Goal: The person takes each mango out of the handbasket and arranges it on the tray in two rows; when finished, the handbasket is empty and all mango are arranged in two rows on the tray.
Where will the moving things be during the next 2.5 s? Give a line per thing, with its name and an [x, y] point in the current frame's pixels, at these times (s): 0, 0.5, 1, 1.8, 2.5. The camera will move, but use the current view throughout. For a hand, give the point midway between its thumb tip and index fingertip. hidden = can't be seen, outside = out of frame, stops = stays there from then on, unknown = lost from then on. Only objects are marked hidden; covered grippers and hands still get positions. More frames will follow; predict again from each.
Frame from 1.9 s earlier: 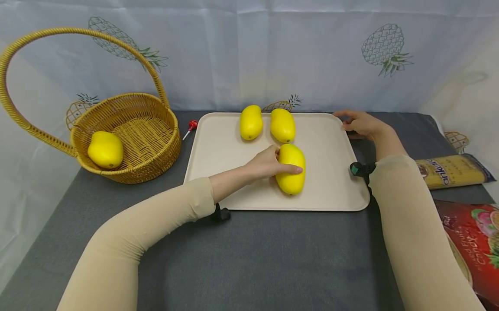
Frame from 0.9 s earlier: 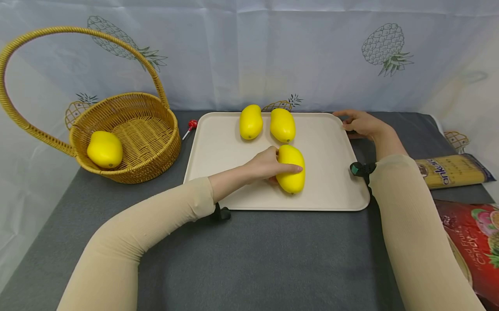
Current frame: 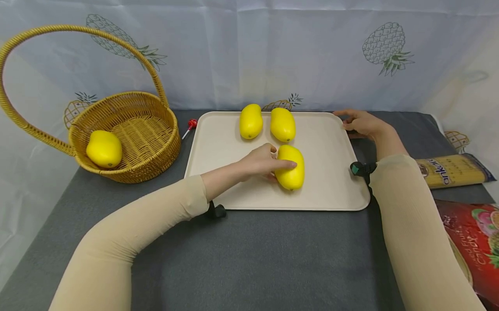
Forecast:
left hand: [286, 160] [278, 146] [263, 128] [215, 94] [173, 84]

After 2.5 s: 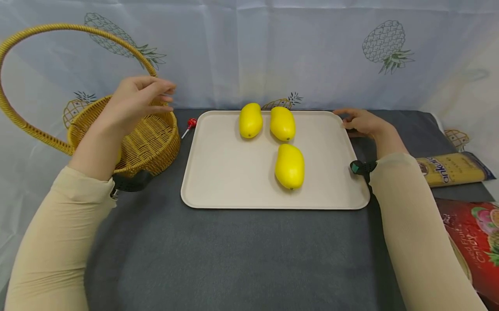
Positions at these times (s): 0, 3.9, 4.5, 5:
yellow mango: hidden hidden [122, 140] [140, 126]

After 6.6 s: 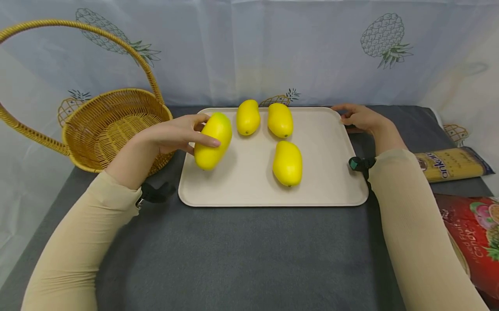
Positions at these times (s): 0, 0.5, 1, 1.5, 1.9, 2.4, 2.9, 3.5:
yellow mango: [213, 141] [229, 151] [238, 156] [242, 164] [245, 164] stops
left hand: [218, 132] [234, 144] [241, 152] [245, 159] [248, 160] stops

